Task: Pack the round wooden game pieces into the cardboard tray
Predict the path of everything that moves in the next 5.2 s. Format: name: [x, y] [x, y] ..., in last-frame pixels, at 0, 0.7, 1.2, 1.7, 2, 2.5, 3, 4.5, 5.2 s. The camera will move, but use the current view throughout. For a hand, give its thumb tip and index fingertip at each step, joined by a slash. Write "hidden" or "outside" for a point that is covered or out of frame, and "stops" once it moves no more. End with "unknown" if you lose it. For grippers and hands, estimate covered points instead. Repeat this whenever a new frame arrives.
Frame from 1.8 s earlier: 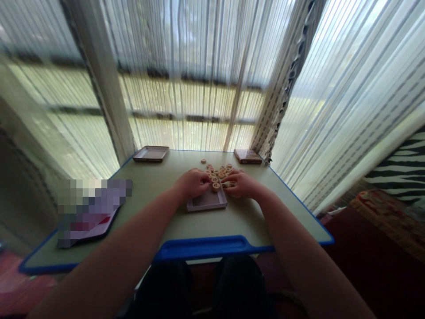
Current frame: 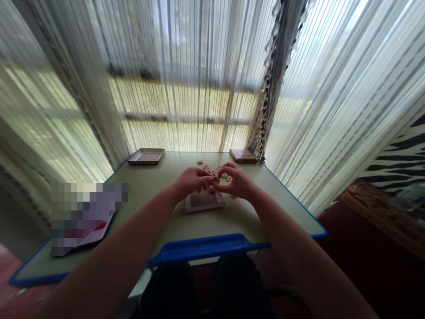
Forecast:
round wooden game piece: [214, 183] [214, 180] [205, 187] [205, 187] [206, 187] [207, 192] [208, 193] [211, 193] [212, 192]
left hand: [216, 179]/[215, 181] [216, 183]/[217, 177] [208, 191]/[206, 188] [206, 191]/[205, 190] [206, 193]/[206, 191] [208, 196]/[209, 191] [209, 197]/[206, 194] [212, 197]/[209, 196] [212, 197]/[209, 197]
right hand: [215, 187]/[219, 179] [216, 182]/[218, 177] [219, 181]/[217, 176] [225, 189]/[219, 181] [222, 192]/[217, 183] [221, 190]/[214, 180] stops

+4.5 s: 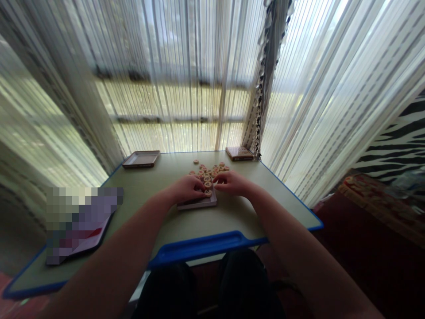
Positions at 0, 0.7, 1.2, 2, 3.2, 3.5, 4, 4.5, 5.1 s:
round wooden game piece: hidden hidden hidden hidden hidden hidden hidden [228, 178] [212, 174]
left hand: [209, 196]/[206, 195] [209, 196]/[207, 196] [207, 196]/[207, 196] [204, 178]/[204, 177] [192, 174]/[195, 172] [196, 175]/[199, 172] [198, 176]/[200, 174] [200, 175]/[201, 172] [209, 174]/[208, 172]
right hand: [216, 187]/[213, 185] [218, 186]/[214, 185] [222, 176]/[218, 176] [219, 180]/[221, 179] [219, 179]/[219, 178] [223, 172]/[222, 175] [243, 175]/[241, 173] [229, 180]/[226, 176] [214, 178]/[213, 169]

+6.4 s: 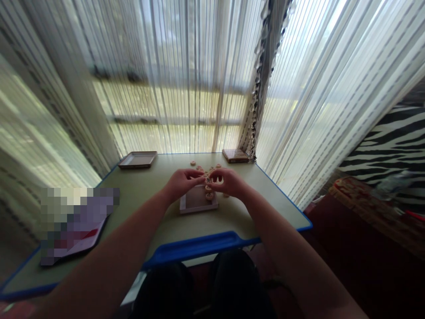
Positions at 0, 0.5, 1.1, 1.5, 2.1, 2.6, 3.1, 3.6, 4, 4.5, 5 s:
round wooden game piece: [207, 180] [210, 191] stops
round wooden game piece: hidden hidden hidden hidden hidden hidden hidden [225, 182] [208, 183] [209, 194] [211, 191]
left hand: [206, 179]/[205, 175] [208, 196]/[207, 194] [208, 199]/[205, 199] [208, 199]/[207, 199] [207, 185]/[205, 185] [201, 177]/[199, 178] [202, 180]/[201, 181] [204, 181]/[203, 182] [201, 176]/[202, 174] [206, 196]/[207, 191] [209, 197]/[211, 189]
right hand: [209, 185]/[211, 181] [213, 198]/[216, 193] [212, 198]/[214, 192] [212, 199]/[214, 193] [227, 177]/[229, 177] [231, 180]/[235, 183] [226, 183]/[231, 187] [226, 182]/[230, 185] [208, 188]/[210, 185] [209, 200]/[214, 196] [212, 200]/[210, 191]

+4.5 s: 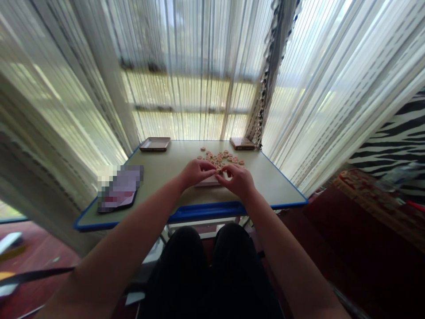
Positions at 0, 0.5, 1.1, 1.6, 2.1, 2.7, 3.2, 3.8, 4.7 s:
round wooden game piece: [218, 171] [220, 169] [214, 171] [210, 176] [213, 178] [216, 179] [218, 179] stops
left hand: [216, 172]/[217, 169] [219, 173]/[220, 168] [214, 176]/[213, 172] [209, 180]/[208, 176] [212, 179]/[211, 177] [212, 179]/[213, 178] [214, 180]/[212, 178] [216, 180]/[212, 176] [212, 175]/[209, 175]
right hand: [219, 176]/[222, 174] [221, 176]/[219, 169] [223, 174]/[222, 167] stops

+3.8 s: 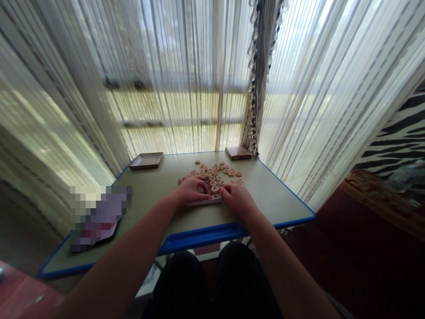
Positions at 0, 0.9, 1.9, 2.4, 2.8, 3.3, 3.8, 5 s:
left hand: [212, 198]/[207, 193] [207, 192]/[205, 192] [206, 189]/[210, 191] [212, 189]/[206, 192] [211, 191]/[204, 193] [203, 176]/[201, 182] [210, 162]/[208, 164] [207, 167]/[204, 166]
right hand: [221, 188]/[221, 193] [220, 188]/[219, 188] [219, 188]/[218, 189] [219, 189]/[218, 189] [219, 189]/[218, 188] [228, 173]/[229, 174] [223, 170]/[222, 172] [239, 173]/[240, 170]

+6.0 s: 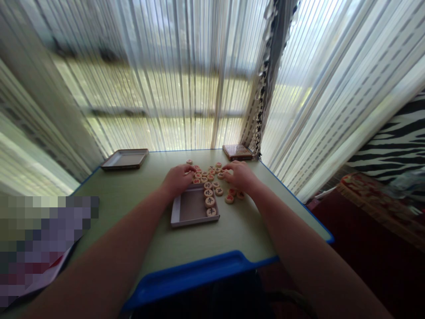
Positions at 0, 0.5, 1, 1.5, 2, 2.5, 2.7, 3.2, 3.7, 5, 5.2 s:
round wooden game piece: hidden hidden hidden hidden hidden hidden hidden hidden [222, 165] [209, 181] [214, 196]
left hand: [195, 172]/[197, 172] [194, 169]/[195, 164] [197, 175]/[201, 175] [196, 180]/[201, 182] [190, 178]/[196, 174] [194, 176]/[190, 170] [196, 180]/[193, 175] [194, 179]/[188, 178] [192, 179]/[187, 176] [209, 189]/[210, 180] [214, 203]/[213, 193]
right hand: [224, 174]/[223, 173] [218, 181]/[218, 179] [218, 177]/[217, 176] [224, 179]/[220, 179] [219, 188]/[217, 184] [213, 180]/[207, 180] [215, 179]/[211, 180] [216, 177]/[212, 176] [223, 168]/[218, 168] [214, 185]/[209, 179] [220, 201]/[215, 193]

